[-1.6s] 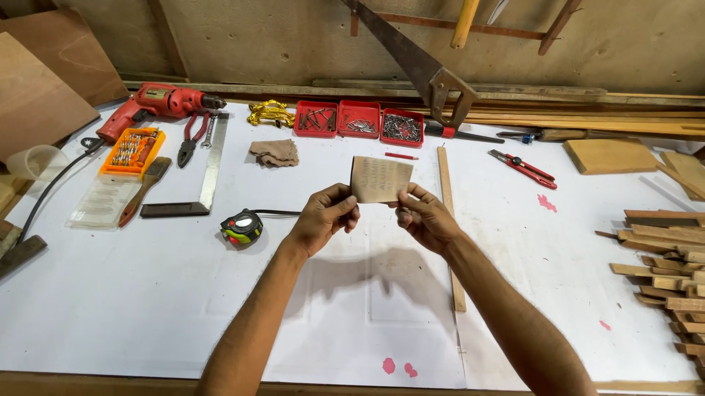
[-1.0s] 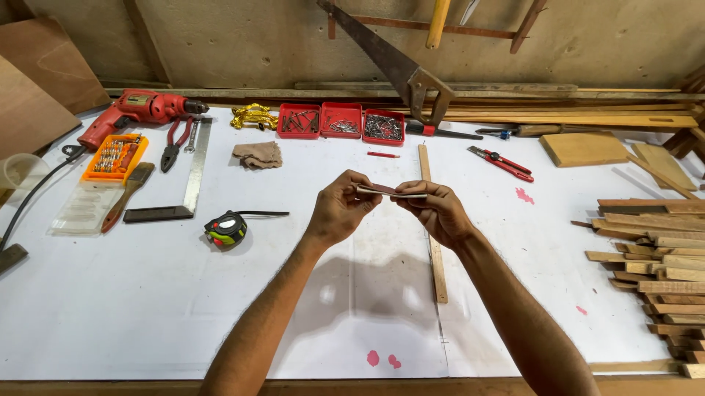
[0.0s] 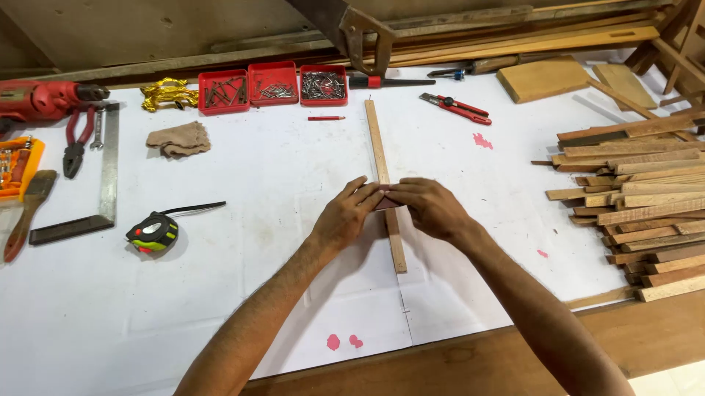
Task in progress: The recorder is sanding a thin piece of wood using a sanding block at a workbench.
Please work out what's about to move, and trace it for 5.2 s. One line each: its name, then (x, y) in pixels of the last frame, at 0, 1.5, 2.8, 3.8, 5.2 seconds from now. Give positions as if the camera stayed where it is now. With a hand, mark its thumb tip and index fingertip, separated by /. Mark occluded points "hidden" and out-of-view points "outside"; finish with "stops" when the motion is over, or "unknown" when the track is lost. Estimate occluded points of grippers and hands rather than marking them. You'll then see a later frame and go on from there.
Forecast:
folded sandpaper: (386, 198) (382, 193) (347, 135) (302, 175) (482, 184)
left hand: (367, 205)/(381, 188) (381, 215)/(374, 186) (314, 129)/(319, 107) (267, 174)/(258, 164) (470, 182)/(467, 163)
right hand: (408, 202)/(386, 194) (393, 205)/(380, 184) (374, 131)/(360, 121) (328, 170)/(321, 175) (488, 185)/(497, 174)

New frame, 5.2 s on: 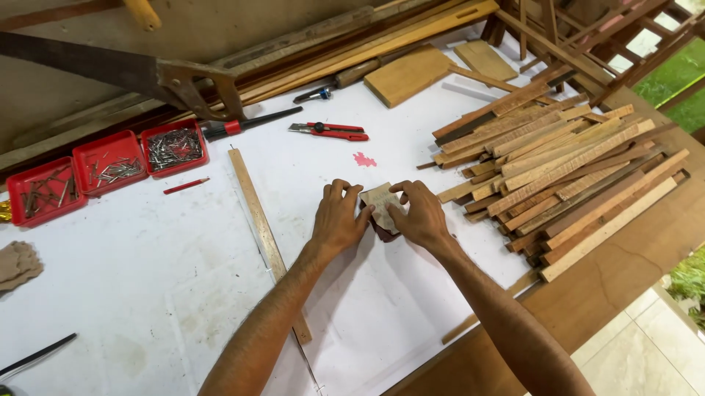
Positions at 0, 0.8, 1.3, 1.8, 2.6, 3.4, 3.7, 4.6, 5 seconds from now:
folded sandpaper: (381, 209) (361, 210) stops
thin wooden strip: (268, 242) (253, 243) (233, 243) outside outside outside outside outside outside
left hand: (369, 210)/(359, 189) (248, 250)/(243, 222) (220, 226)/(215, 212) outside outside outside outside outside outside
right hand: (388, 207)/(394, 192) (252, 255)/(273, 236) (234, 257)/(253, 235) outside/(15, 315) outside outside outside outside outside

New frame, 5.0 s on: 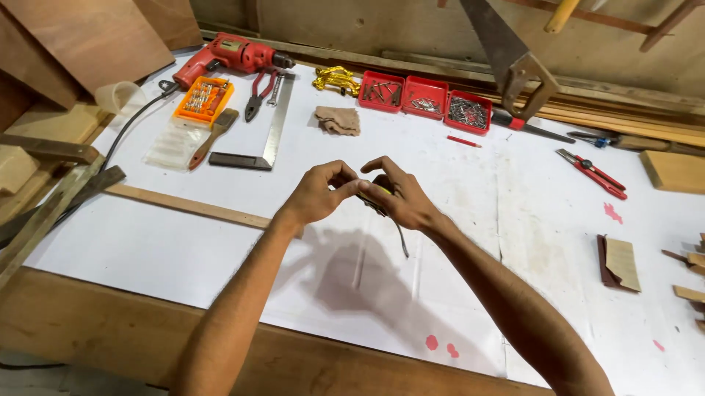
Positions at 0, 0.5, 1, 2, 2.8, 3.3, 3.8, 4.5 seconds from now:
black and green tape measure: (377, 197) (402, 185) (335, 151) (303, 152) stops
left hand: (365, 184)/(356, 188) (362, 154)/(358, 157) (329, 150)/(323, 139) (373, 134)/(368, 122) (655, 231)/(659, 215) outside outside outside
right hand: (361, 184)/(366, 172) (390, 182)/(398, 182) (321, 166)/(338, 138) (385, 173)/(398, 152) (679, 270)/outside outside outside outside

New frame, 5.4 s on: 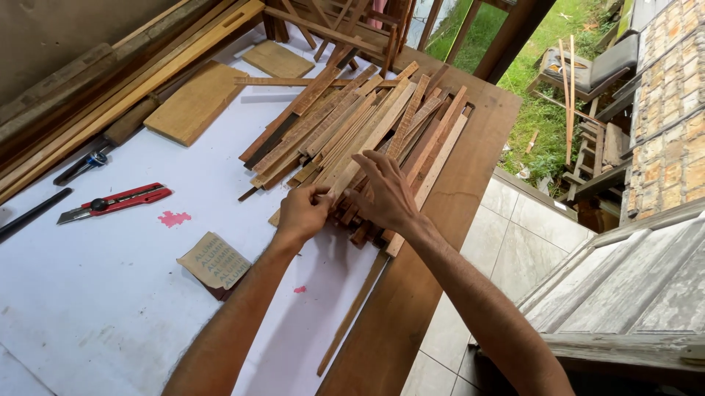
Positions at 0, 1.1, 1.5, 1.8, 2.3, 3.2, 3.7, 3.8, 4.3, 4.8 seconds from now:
thin wooden strip: (369, 141) (304, 166) (168, 242) (20, 363) outside outside (69, 386) (80, 375) (95, 378) (102, 380)
brown wooden strip with saw marks: (405, 123) (399, 152) stops
left hand: (333, 195)/(330, 191) (201, 211)/(208, 216) outside/(11, 309) outside outside outside outside (14, 357)/outside (22, 359)/(3, 353) (24, 361)/(5, 356)
right hand: (347, 193)/(356, 154) (296, 183)/(288, 159) (159, 258)/(150, 233) (3, 384)/outside outside outside (5, 375)/(15, 358) (25, 365)/(30, 350) (37, 361)/(37, 346) (40, 361)/(40, 347)

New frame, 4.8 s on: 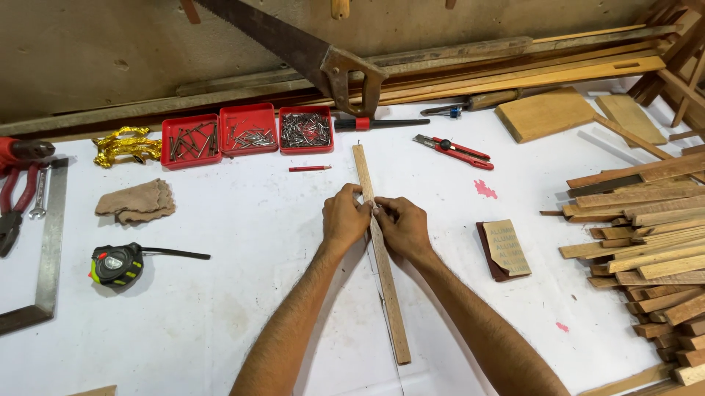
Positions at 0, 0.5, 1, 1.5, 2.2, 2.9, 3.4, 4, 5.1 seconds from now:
folded sandpaper: (503, 250) (503, 250) (494, 244) (491, 244) (439, 209) (270, 238) (270, 240) (257, 229) (362, 251)
left hand: (370, 203)/(360, 191) (435, 217)/(425, 204) (495, 262)/(483, 227) (497, 244)/(482, 223) (417, 217)/(414, 203) (214, 245)/(218, 245) (228, 260)/(231, 239) (220, 250)/(211, 246) (337, 262)/(339, 249)
right hand: (376, 210)/(376, 201) (460, 215)/(460, 202) (499, 273)/(528, 247) (501, 272)/(518, 263) (473, 247)/(458, 239) (305, 219)/(296, 222) (286, 233)/(275, 225) (258, 243)/(248, 219) (387, 247)/(377, 223)

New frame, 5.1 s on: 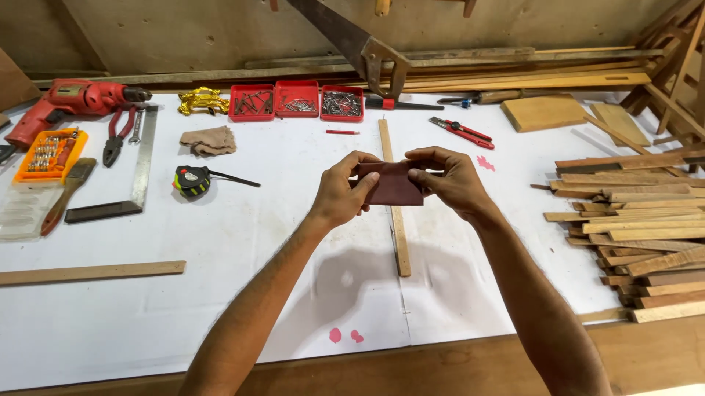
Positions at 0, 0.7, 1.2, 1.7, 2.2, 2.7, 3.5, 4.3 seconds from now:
folded sandpaper: (391, 184) (417, 171) (399, 195) (398, 215) (391, 198) (389, 170) (391, 180) (391, 212)
left hand: (377, 174)/(378, 167) (404, 176)/(397, 169) (392, 181)/(398, 181) (380, 223)/(387, 210) (381, 213)/(384, 197) (375, 181)/(382, 168) (379, 196)/(386, 177) (379, 229)/(385, 210)
right hand: (412, 173)/(406, 157) (424, 169)/(430, 165) (412, 203)/(393, 181) (408, 223)/(396, 206) (399, 212)/(394, 191) (396, 184)/(392, 165) (402, 195)/(395, 176) (405, 229)/(396, 206)

